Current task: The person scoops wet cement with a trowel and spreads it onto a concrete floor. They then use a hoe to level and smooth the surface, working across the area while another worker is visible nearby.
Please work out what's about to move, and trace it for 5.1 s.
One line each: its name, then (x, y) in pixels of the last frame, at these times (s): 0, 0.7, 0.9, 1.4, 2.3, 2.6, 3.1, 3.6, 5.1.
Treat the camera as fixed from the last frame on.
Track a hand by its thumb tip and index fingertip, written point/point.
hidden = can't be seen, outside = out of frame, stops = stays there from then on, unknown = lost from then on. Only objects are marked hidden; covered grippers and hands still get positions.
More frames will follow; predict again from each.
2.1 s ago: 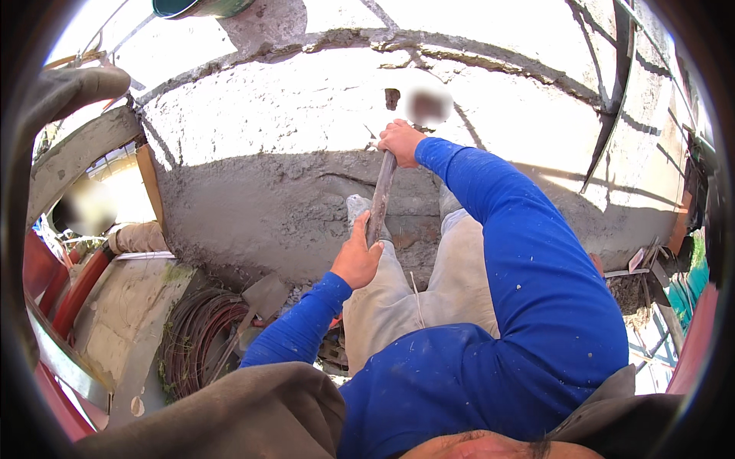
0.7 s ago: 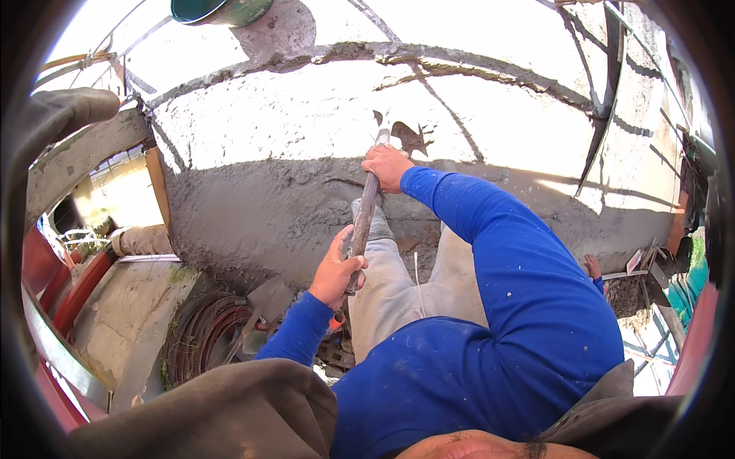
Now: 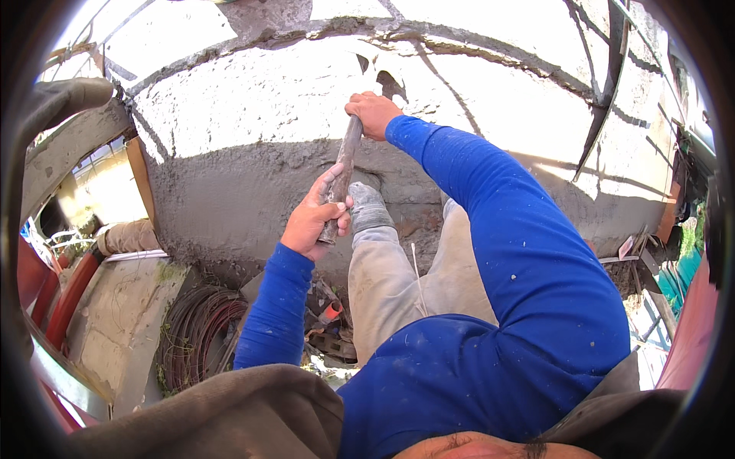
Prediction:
long-handled shovel: (351, 140) (320, 208) (364, 174) (267, 174) (284, 179) (257, 197) (255, 230) (362, 175) (422, 132)
left hand: (343, 208)/(338, 168) (322, 309)/(315, 264) (346, 261)/(351, 219) (262, 245)/(262, 212) (287, 260)/(285, 227) (255, 265)/(252, 238) (263, 322)/(255, 290) (338, 245)/(349, 212) (425, 192)/(419, 157)
right hand: (361, 124)/(355, 118) (331, 194)/(321, 188) (379, 155)/(371, 146) (286, 149)/(277, 143) (300, 154)/(288, 149) (271, 169)/(265, 165) (272, 213)/(264, 208) (384, 154)/(375, 141) (413, 129)/(407, 114)

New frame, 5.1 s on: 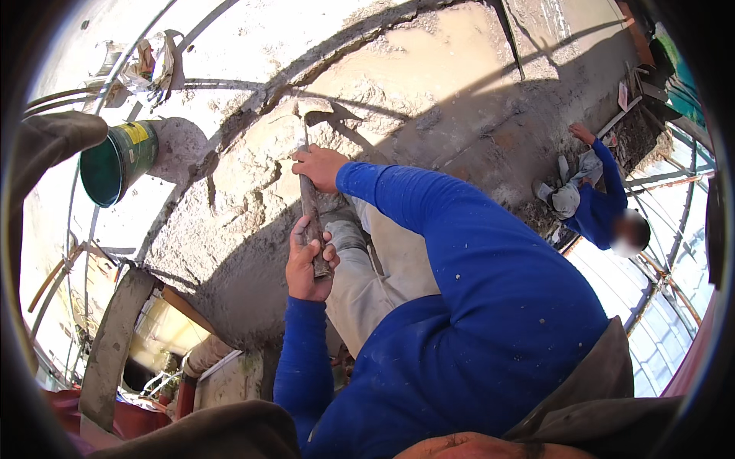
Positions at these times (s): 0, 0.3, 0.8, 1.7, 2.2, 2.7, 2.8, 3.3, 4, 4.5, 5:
long-handled shovel: (307, 189) (299, 202) (308, 208) (285, 253) (218, 284) (219, 311) (217, 312) (215, 266) (252, 187) (196, 210) (219, 233)
left hand: (318, 244)/(306, 218) (318, 249)/(304, 226) (332, 255)/(316, 234) (312, 309)/(297, 284) (232, 325)/(223, 303) (230, 353)/(224, 335) (230, 357)/(224, 339) (220, 256)/(199, 244) (248, 185)/(251, 179) (201, 208)/(198, 196) (223, 232)/(225, 226)
right hand: (311, 181)/(299, 174) (302, 193)/(287, 187) (313, 196)/(298, 192) (294, 233)/(278, 231) (224, 260)/(213, 260) (224, 288)/(218, 286) (226, 290)/(218, 289) (235, 292)/(220, 288) (318, 210)/(305, 191) (219, 210)/(206, 200) (258, 225)/(246, 220)

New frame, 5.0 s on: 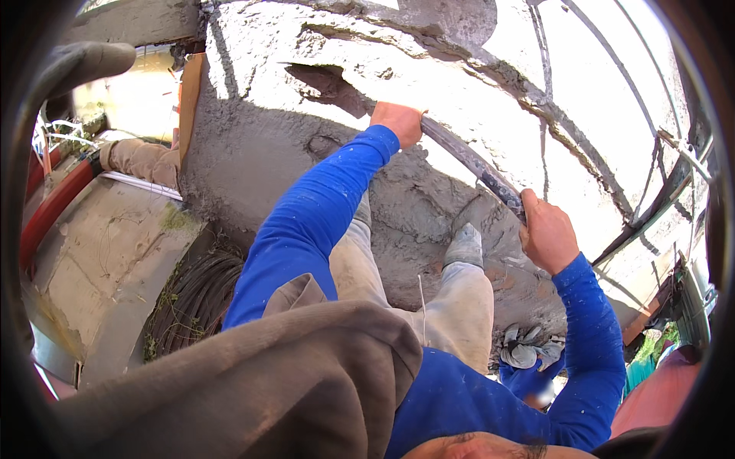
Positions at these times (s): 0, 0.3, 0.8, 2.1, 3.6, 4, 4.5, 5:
long-handled shovel: (434, 131) (511, 157) (461, 116) (539, 220) (503, 192) (486, 180) (452, 134) (433, 145)
left hand: (414, 124)/(417, 120) (491, 144)/(496, 140) (446, 107)/(452, 94) (520, 207)/(529, 208) (494, 182)/(500, 179) (477, 169)/(480, 166) (440, 115)/(445, 109) (413, 136)/(422, 130)
right hand: (530, 225)/(533, 209) (557, 266)/(565, 248) (548, 217)/(551, 201) (588, 325)/(599, 296) (517, 282)/(525, 264) (504, 273)/(511, 255) (508, 228)/(514, 204) (507, 239)/(512, 214)

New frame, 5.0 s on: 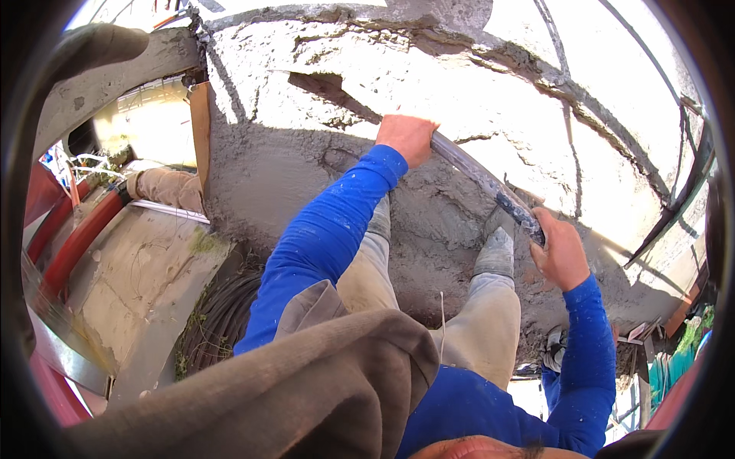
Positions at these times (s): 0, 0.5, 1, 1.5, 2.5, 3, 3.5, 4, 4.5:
long-handled shovel: (442, 146) (471, 102) (367, 30) (358, 106) (320, 57) (358, 118) (283, 52) (298, 53) (337, 109)
left hand: (421, 139)/(431, 131) (453, 89)/(462, 83) (353, 36)/(362, 22) (348, 116)/(354, 112) (312, 54)/(323, 43) (343, 121)/(351, 116) (278, 46)/(291, 35) (293, 51)/(301, 43) (322, 110)/(330, 106)
right hand: (535, 244)/(538, 215) (547, 200)/(555, 183) (506, 59)/(492, 22) (505, 118)/(494, 98) (415, 104)/(404, 69) (489, 189)/(474, 154) (355, 111)/(355, 92) (395, 95)/(376, 58) (468, 173)/(449, 133)

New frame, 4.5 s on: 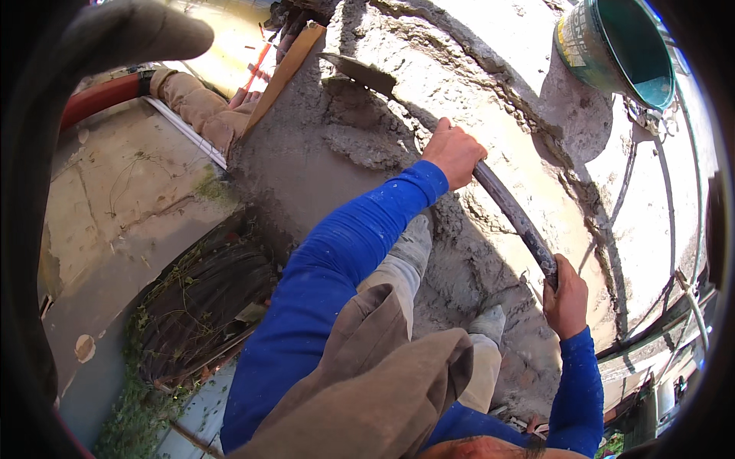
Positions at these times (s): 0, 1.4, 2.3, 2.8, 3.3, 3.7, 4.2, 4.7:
long-handled shovel: (482, 173) (473, 185) (549, 200) (516, 240) (537, 190) (503, 184) (527, 242) (509, 164)
left hand: (464, 161)/(470, 161) (457, 169)/(466, 166) (531, 181)/(540, 176) (493, 219)/(505, 217) (523, 163)/(532, 163) (481, 167)/(481, 167) (510, 225)/(513, 222) (499, 140)/(502, 136)
right hand: (550, 288)/(557, 256) (537, 296)/(545, 263) (584, 315)/(594, 282) (574, 337)/(581, 309) (554, 301)/(568, 272) (550, 302)/(560, 267) (558, 338)/(568, 312) (530, 271)/(542, 243)

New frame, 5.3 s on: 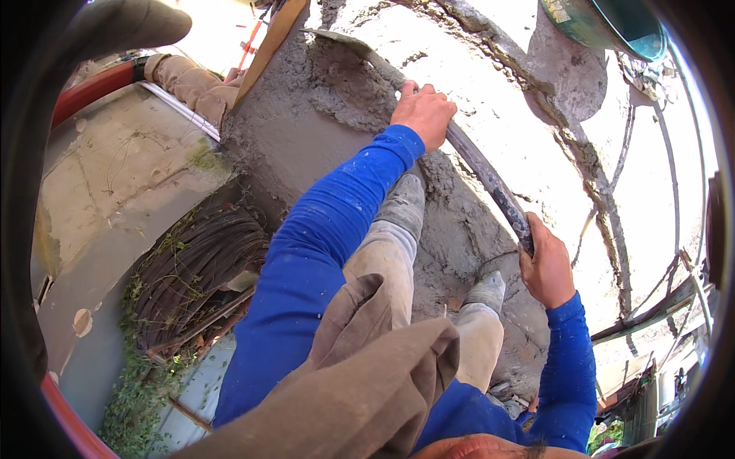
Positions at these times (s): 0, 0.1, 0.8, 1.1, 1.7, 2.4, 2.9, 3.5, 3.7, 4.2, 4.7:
long-handled shovel: (455, 135) (456, 151) (463, 84) (457, 85) (465, 74) (454, 75) (455, 75) (422, 20) (429, 42) (437, 118) (421, 47)
left hand: (434, 123)/(445, 118) (435, 140)/(445, 136) (459, 61)/(457, 60) (438, 76)/(439, 76) (457, 57)/(456, 55) (435, 73)/(435, 73) (434, 66)/(442, 64) (409, 14)/(425, 8) (418, 32)/(427, 29) (417, 111)/(431, 106) (415, 39)/(422, 39)
right hand: (528, 255)/(532, 215) (532, 263)/(536, 225) (502, 182)/(511, 151) (541, 193)/(539, 153) (512, 187)/(519, 154) (540, 178)/(536, 136) (518, 191)/(523, 154) (490, 108)/(488, 72) (495, 138)/(496, 98) (521, 231)/(522, 190) (455, 144)/(463, 110)

